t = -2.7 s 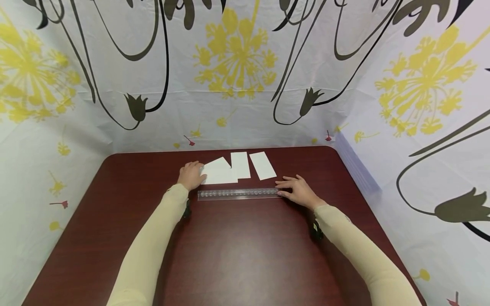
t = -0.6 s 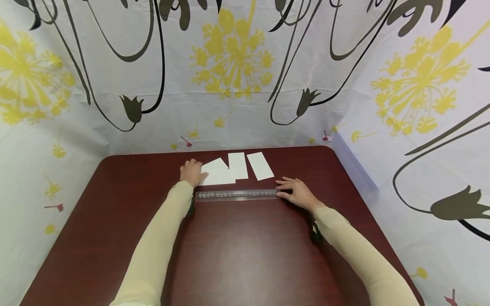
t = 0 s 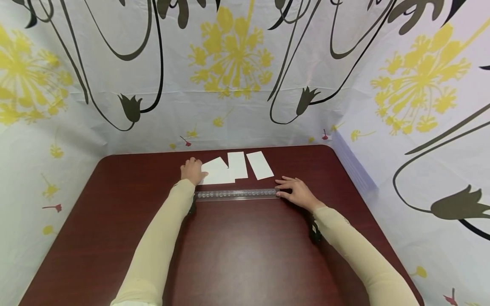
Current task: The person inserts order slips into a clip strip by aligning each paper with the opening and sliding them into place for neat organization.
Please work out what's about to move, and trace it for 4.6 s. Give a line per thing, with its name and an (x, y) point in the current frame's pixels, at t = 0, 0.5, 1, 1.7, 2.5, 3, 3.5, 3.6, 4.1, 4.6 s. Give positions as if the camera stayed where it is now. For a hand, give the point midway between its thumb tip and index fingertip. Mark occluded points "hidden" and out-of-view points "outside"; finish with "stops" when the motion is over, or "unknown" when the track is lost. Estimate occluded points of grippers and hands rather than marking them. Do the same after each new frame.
left hand: (208, 169) (209, 168) (212, 165) (212, 166) (213, 166) (211, 167) (212, 165) (212, 164) (215, 164) (213, 159)

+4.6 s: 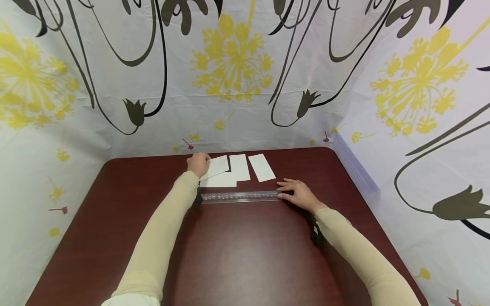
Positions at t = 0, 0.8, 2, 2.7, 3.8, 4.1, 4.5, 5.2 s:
white paper order slip: (213, 167) (211, 164) (195, 164) (189, 177) (181, 193) (182, 199) (182, 207) (185, 213)
left hand: (215, 161) (212, 157) (192, 164) (184, 177) (177, 193) (177, 199) (179, 206) (180, 213)

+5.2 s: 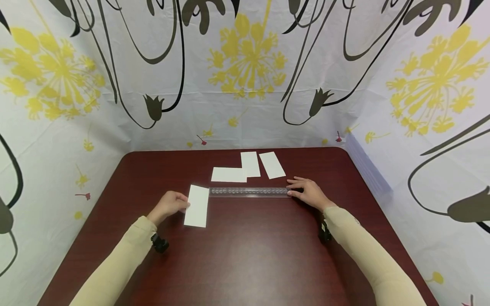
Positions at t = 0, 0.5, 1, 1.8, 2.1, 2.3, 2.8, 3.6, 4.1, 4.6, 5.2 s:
white paper order slip: (198, 206) (197, 206) (199, 206) (202, 207) (202, 208) (202, 208) (202, 208) (202, 208) (203, 208) (207, 208) (211, 207)
left hand: (193, 205) (193, 205) (196, 205) (198, 204) (197, 203) (197, 202) (202, 195) (211, 214) (213, 214) (216, 215) (220, 214)

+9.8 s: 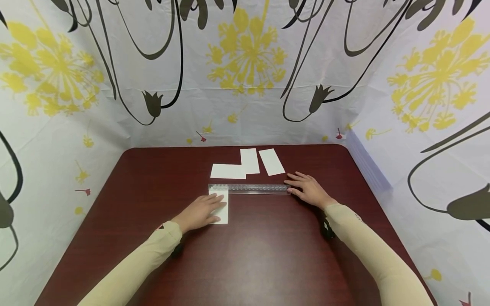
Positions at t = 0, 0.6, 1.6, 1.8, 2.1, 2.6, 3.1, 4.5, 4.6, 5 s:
white paper order slip: (217, 205) hidden (223, 205) (225, 205) (227, 205) (229, 204) (231, 204) (240, 204) (240, 204) hidden

